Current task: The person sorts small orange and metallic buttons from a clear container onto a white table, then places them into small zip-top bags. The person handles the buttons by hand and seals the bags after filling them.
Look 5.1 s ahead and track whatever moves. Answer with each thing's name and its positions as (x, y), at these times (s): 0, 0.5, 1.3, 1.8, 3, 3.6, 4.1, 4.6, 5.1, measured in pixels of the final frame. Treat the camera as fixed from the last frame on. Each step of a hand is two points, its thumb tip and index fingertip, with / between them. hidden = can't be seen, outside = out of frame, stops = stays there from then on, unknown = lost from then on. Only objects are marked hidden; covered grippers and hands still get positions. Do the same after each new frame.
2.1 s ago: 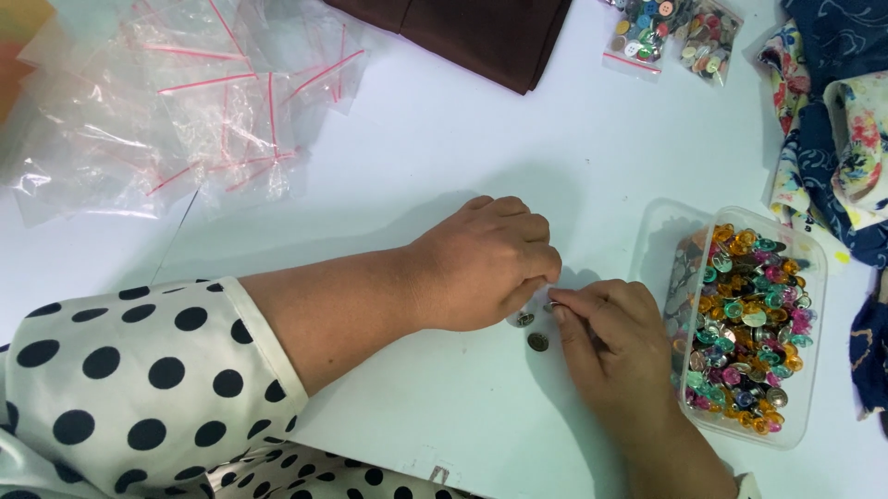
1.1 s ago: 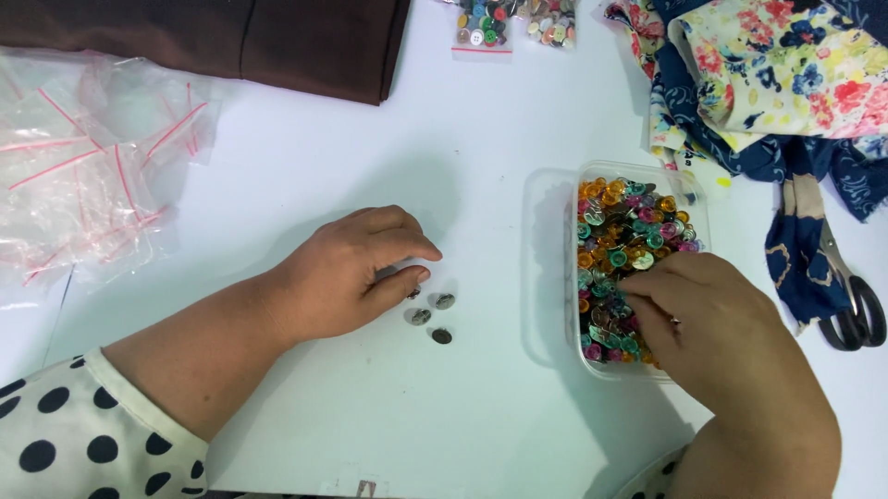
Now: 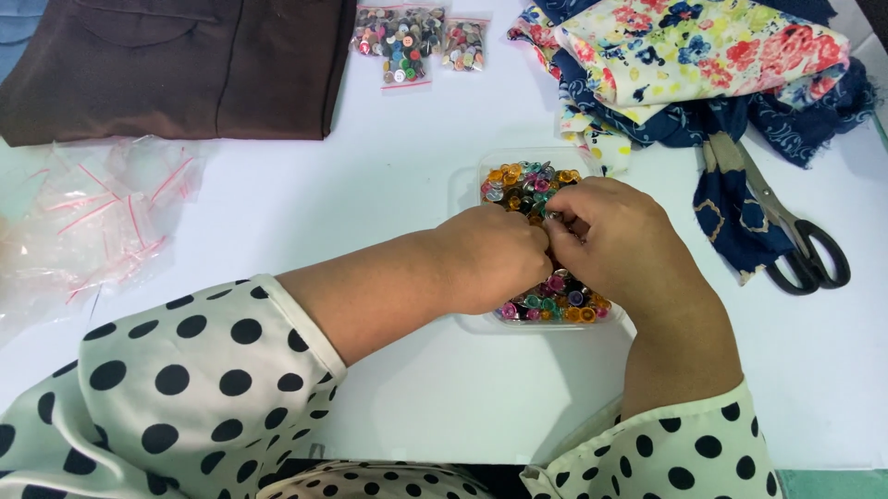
silver metal button: hidden hidden hidden hidden hidden hidden hidden (334, 293) (361, 281)
left hand: (496, 266)/(506, 279) (416, 252)/(420, 265) (326, 278)/(329, 291) (333, 271)/(345, 267) (515, 250)/(513, 248) (513, 252)/(518, 249) (459, 259)/(451, 269) (323, 258)/(322, 261) (335, 278)/(322, 287)
right hand: (556, 223)/(555, 222) (499, 236)/(488, 228) (369, 268)/(362, 263) (412, 240)/(407, 228) (548, 256)/(560, 264) (552, 254)/(553, 258) (527, 246)/(526, 243) (325, 295)/(330, 288) (357, 274)/(353, 269)

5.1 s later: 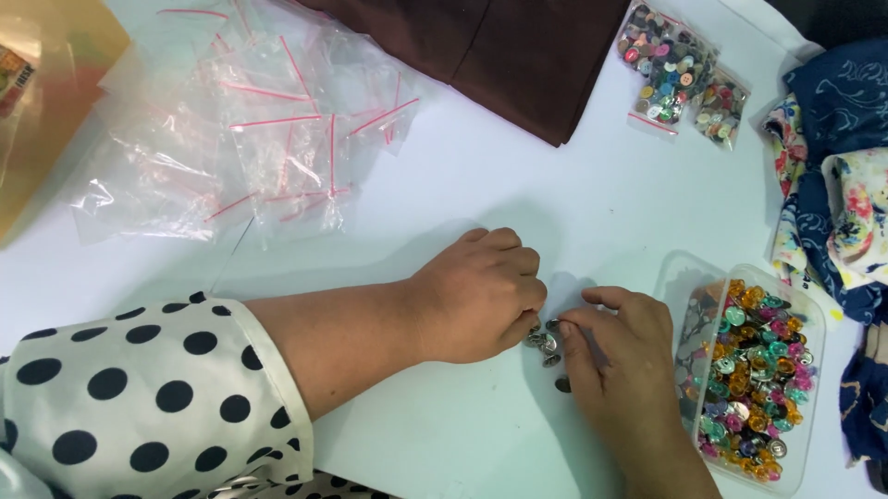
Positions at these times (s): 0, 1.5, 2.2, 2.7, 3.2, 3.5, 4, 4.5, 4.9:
silver metal button: (554, 326) (571, 340) stops
left hand: (532, 314)/(513, 316) (532, 301)/(549, 294) (563, 311)/(580, 313) unknown
right hand: (569, 327)/(566, 319) (749, 353)/(765, 328) (751, 361)/(767, 349) (789, 350)/(804, 339) (803, 358)/(809, 343) (793, 358)/(799, 343) (788, 370)/(781, 340) (747, 355)/(753, 332) (751, 356)/(756, 336)

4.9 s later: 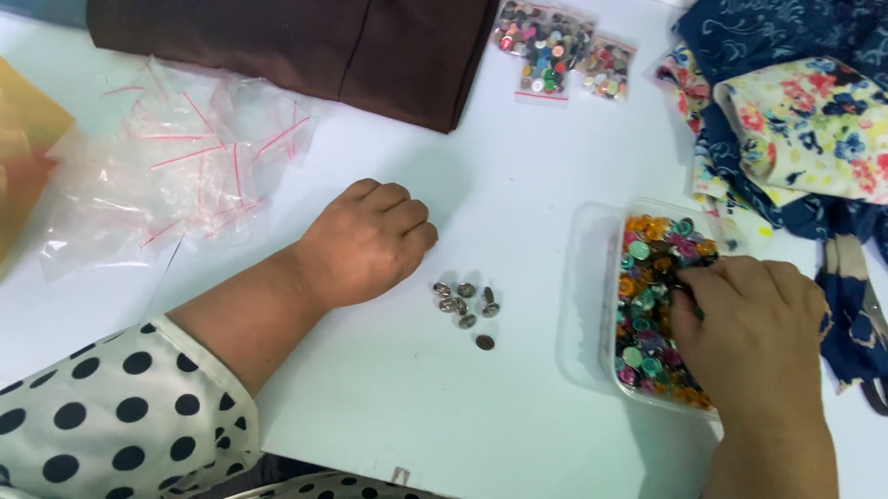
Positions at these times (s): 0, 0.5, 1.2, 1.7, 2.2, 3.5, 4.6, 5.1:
silver metal button: hidden (635, 282) (465, 267) (464, 278) (464, 278) hidden hidden hidden
left hand: (393, 218)/(400, 243) (397, 251)/(398, 281) (414, 270)/(411, 282) (417, 275)/(438, 279) (434, 304)/(450, 302) (438, 322)/(443, 315) (442, 308)/(468, 245) (245, 446)/(235, 377)
right hand: (683, 295)/(684, 274) (632, 290)/(647, 277) (479, 256)/(475, 261) (490, 272)/(475, 261) (486, 298)/(458, 262) (494, 354)/(480, 297) (480, 297)/(504, 240) (316, 421)/(315, 375)

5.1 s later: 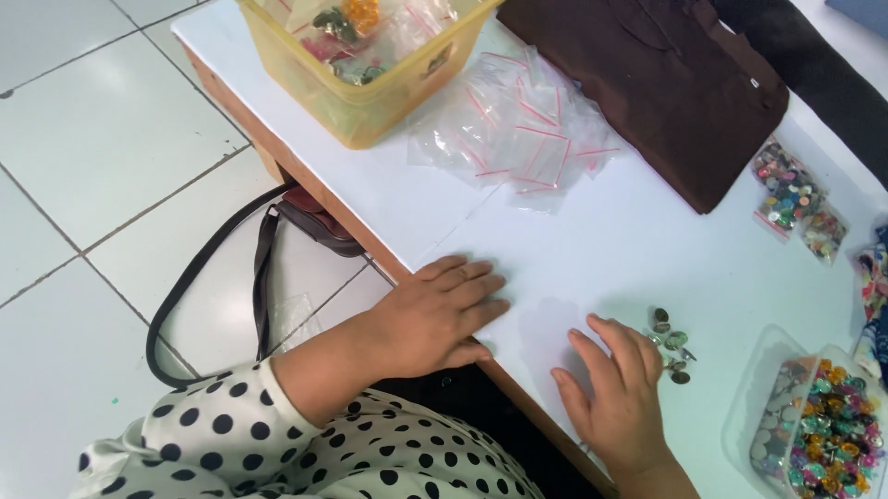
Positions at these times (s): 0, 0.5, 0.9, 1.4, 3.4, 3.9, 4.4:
small clear zip-top bag: hidden (534, 204) (564, 252) outside outside outside outside
left hand: (492, 356)/(508, 303) (472, 337)/(488, 288) (504, 325)/(517, 297) outside/(879, 273) unknown
right hand: (559, 367)/(574, 334) (494, 283)/(502, 248) (549, 314)/(553, 301) outside outside outside outside

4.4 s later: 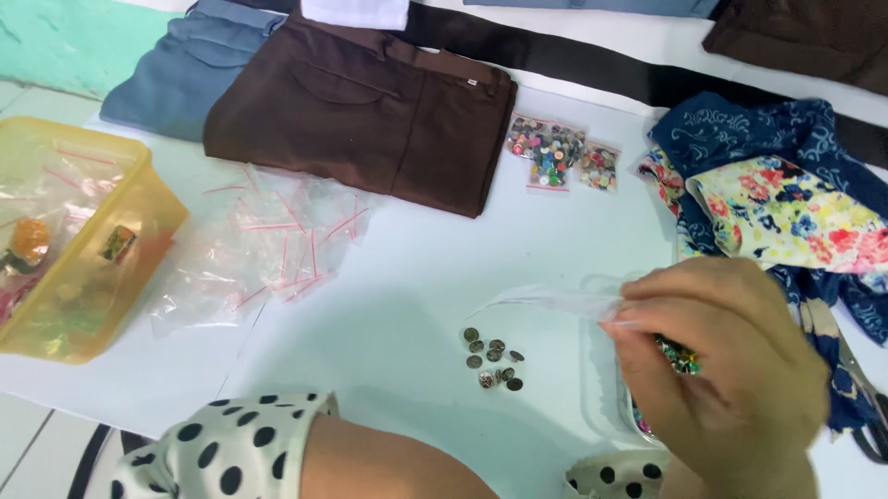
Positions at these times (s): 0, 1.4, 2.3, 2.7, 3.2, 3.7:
small clear zip-top bag: (562, 302) (470, 335) (471, 334) (482, 363) (457, 301) (483, 346)
left hand: outside (477, 377)/(493, 302) (474, 372)/(489, 305) (486, 406)/(505, 344) (474, 338)/(481, 276) (491, 394)/(509, 321)
right hand: (619, 308)/(626, 322) (528, 358)/(508, 351) (504, 395)/(503, 383) (517, 376)/(524, 371) (511, 373)/(499, 349) (550, 385)/(559, 382)

